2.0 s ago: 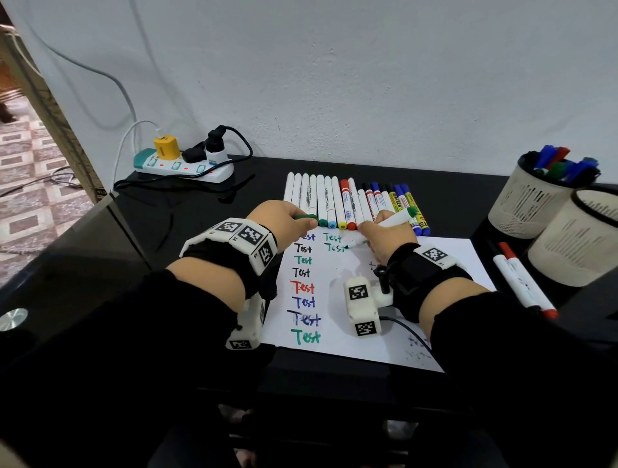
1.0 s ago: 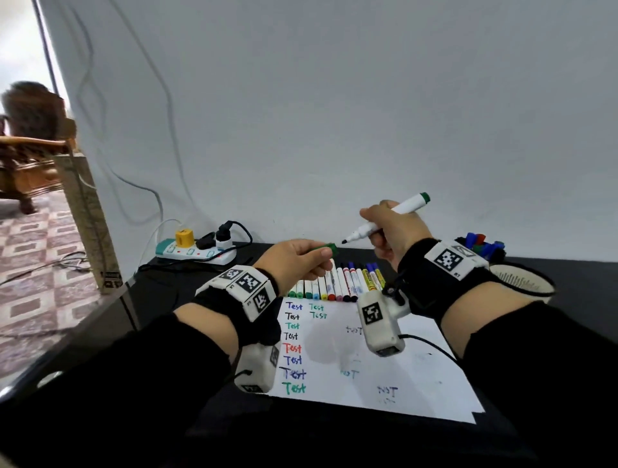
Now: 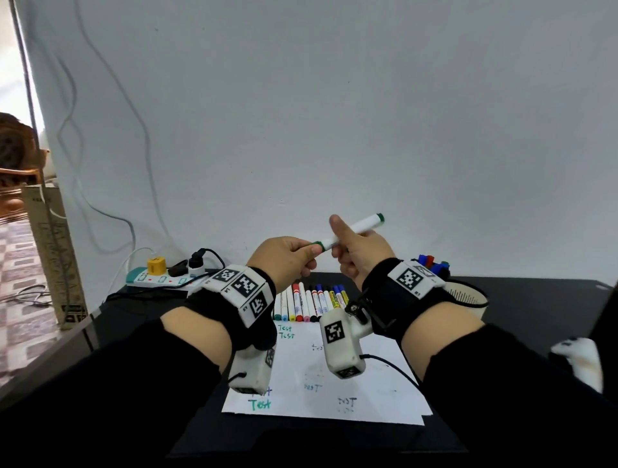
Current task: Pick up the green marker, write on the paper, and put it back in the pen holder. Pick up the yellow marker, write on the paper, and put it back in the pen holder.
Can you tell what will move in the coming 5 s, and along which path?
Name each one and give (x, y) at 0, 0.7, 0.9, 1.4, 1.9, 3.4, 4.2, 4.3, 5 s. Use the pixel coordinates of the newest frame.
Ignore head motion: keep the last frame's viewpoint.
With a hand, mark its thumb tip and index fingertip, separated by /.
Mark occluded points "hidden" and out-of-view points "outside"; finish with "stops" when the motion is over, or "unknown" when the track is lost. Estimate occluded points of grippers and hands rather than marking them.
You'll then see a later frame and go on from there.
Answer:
white marker with green cap: (351, 231) (383, 251) (416, 251) (442, 253) (436, 257) (433, 271) stops
yellow marker with blue cap: (345, 295) (345, 295) (345, 295) (345, 295) (345, 295) (345, 295) (345, 295) (345, 299) (353, 281)
left hand: (319, 240)/(321, 247) (358, 276)/(349, 268) (371, 320)/(361, 304) (371, 375)/(376, 328) (369, 378)/(375, 332) (320, 378)/(333, 329) (316, 379)/(328, 329) (315, 378)/(327, 328) (327, 361)/(327, 325)
right hand: (331, 217)/(337, 239) (380, 259)/(382, 253) (409, 258)/(409, 251) (436, 258)/(438, 258) (430, 261)/(435, 260) (372, 273)/(373, 274) (349, 310)/(357, 312) (349, 311)/(357, 311) (359, 290)/(368, 298)

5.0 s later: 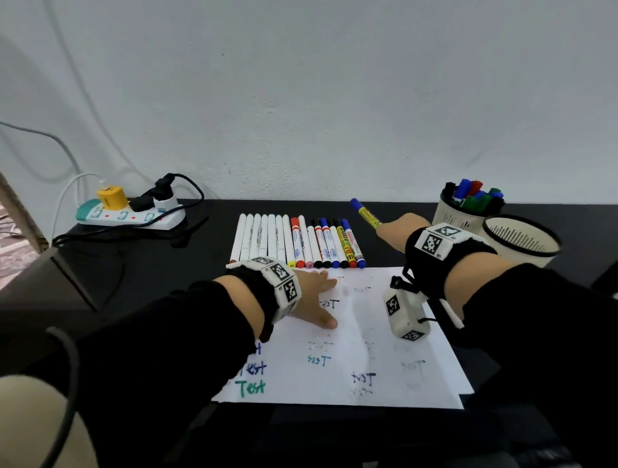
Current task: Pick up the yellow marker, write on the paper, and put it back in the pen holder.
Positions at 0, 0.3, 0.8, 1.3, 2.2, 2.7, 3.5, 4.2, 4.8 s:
yellow marker with blue cap: (372, 219) (358, 229) (329, 212) (315, 204) (315, 200) (294, 212) (342, 245) (319, 268) (315, 273)
left hand: (337, 323)/(336, 274) (326, 252)/(317, 215) (303, 245)/(297, 250) (281, 228)/(277, 247) (282, 231)/(279, 269) (261, 241)/(255, 275) (241, 250)/(231, 263) (243, 265)/(231, 274) (243, 265)/(231, 272)
right hand: (379, 230)/(391, 241) (387, 222)/(393, 235) (351, 185)/(355, 202) (305, 182)/(309, 216) (297, 200)/(299, 226) (278, 214)/(278, 238) (310, 244)/(315, 258) (292, 266)/(299, 284) (286, 269)/(295, 289)

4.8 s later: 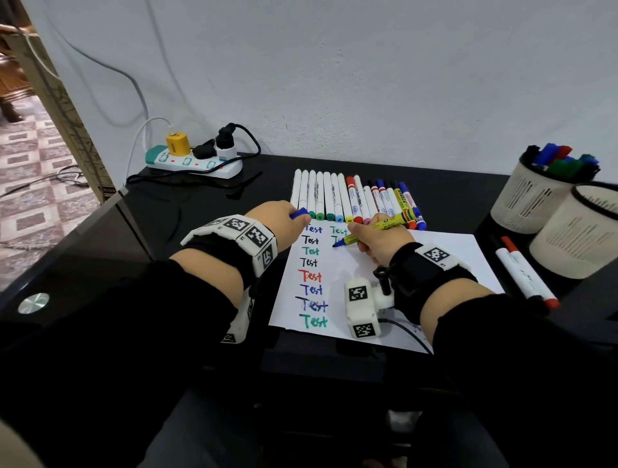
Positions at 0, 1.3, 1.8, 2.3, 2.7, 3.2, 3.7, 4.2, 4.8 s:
yellow marker with blue cap: (377, 228) (387, 229) (385, 229) (390, 229) (393, 228) (392, 227) (412, 210) (398, 179) (477, 150)
left hand: (309, 211)/(293, 219) (310, 213)/(296, 224) (311, 214)/(296, 223) (310, 215)/(295, 223) (309, 214)/(295, 224) (310, 215)/(295, 224) (320, 219)/(309, 213) (331, 202)/(334, 203) (387, 183)/(393, 185)
right hand: (348, 220)/(358, 239) (355, 221)/(370, 232) (354, 229)/(372, 232) (360, 229)/(374, 231) (364, 228)/(379, 231) (364, 230)/(378, 232) (379, 206)/(388, 218) (360, 173)/(385, 184) (426, 142)/(471, 156)

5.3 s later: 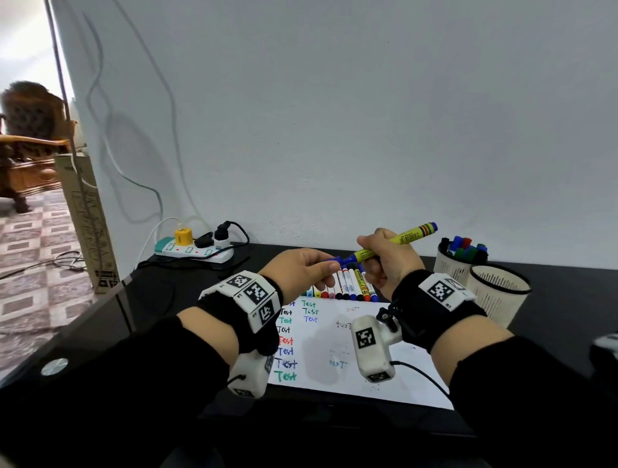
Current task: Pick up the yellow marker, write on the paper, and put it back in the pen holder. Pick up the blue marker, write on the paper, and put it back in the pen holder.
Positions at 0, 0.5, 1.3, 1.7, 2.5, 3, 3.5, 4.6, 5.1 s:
yellow marker with blue cap: (386, 244) (386, 239) (395, 247) (367, 237) (474, 235) (472, 228) (462, 232) (455, 241) (455, 243)
left hand: (340, 259)/(344, 263) (344, 256)/(348, 265) (355, 251)/(356, 260) (352, 238)/(343, 253) (412, 334)/(404, 302) (401, 356)/(394, 312) (400, 357)/(395, 314) (400, 356)/(395, 313) (386, 350)/(388, 306)
right hand: (358, 238)/(384, 249) (353, 238)/(379, 245) (359, 237)/(374, 251) (366, 244)/(358, 228) (469, 235)/(469, 232) (467, 229)/(472, 228) (457, 240)/(462, 241) (455, 245)/(460, 251) (442, 238)/(446, 240)

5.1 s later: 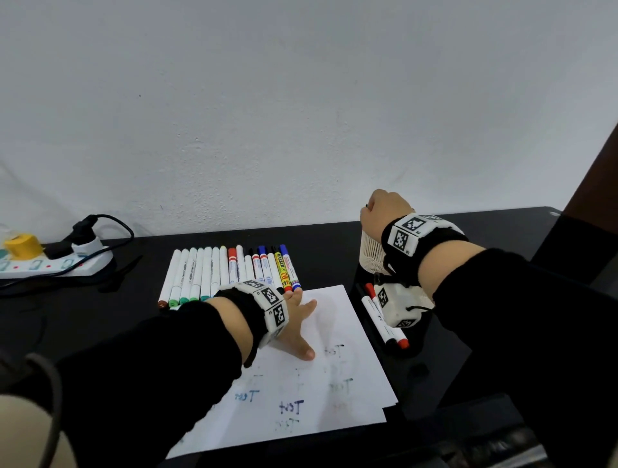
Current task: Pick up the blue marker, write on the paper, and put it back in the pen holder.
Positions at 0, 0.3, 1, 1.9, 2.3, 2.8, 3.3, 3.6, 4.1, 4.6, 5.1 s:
white marker with blue cap: (291, 268) (291, 268) (291, 268) (283, 253) (249, 252) (212, 248) (272, 222) (255, 241) (261, 279) (251, 305) (247, 314)
left hand: (310, 356)/(312, 296) (269, 374)/(280, 309) (234, 381)/(247, 313) (239, 298)/(228, 255) (214, 294)/(219, 304) (178, 294)/(167, 300) (148, 304)/(154, 306) (171, 302)/(174, 313) (140, 313)/(147, 302) (155, 322)/(155, 316) (154, 322)/(155, 318)
right hand: (365, 207)/(370, 208) (320, 227)/(326, 228) (294, 282)/(304, 279) (305, 227)/(298, 243) (263, 205)/(260, 234) (165, 233)/(192, 273) (247, 223)/(254, 240) (224, 236)/(238, 259) (222, 280)/(234, 297) (223, 308)/(230, 323) (213, 311)/(225, 332)

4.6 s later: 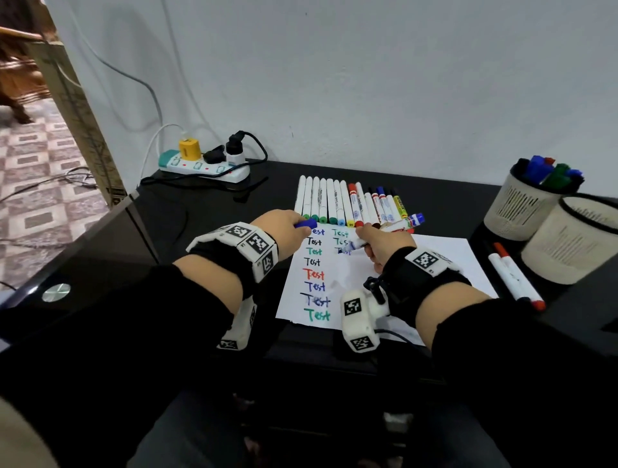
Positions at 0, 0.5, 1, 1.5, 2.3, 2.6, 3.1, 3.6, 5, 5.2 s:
white marker with blue cap: (382, 233) (377, 239) (379, 240) (380, 240) (388, 240) (388, 241) (394, 241) (396, 240) (350, 189) (346, 189)
left hand: (309, 223)/(302, 221) (308, 224)/(301, 222) (308, 226)/(301, 223) (308, 227)/(301, 227) (309, 228)/(303, 229) (310, 227)/(303, 229) (310, 228)/(303, 231) (313, 232)/(307, 229) (312, 216)/(321, 226) (307, 214)/(315, 225)
right hand: (357, 229)/(365, 242) (348, 229)/(360, 248) (354, 232)/(367, 243) (355, 239)/(371, 243) (363, 240)/(377, 243) (364, 241)/(380, 243) (371, 238)/(383, 242) (374, 240)/(381, 244) (335, 191)/(333, 200) (330, 191)/(326, 199)

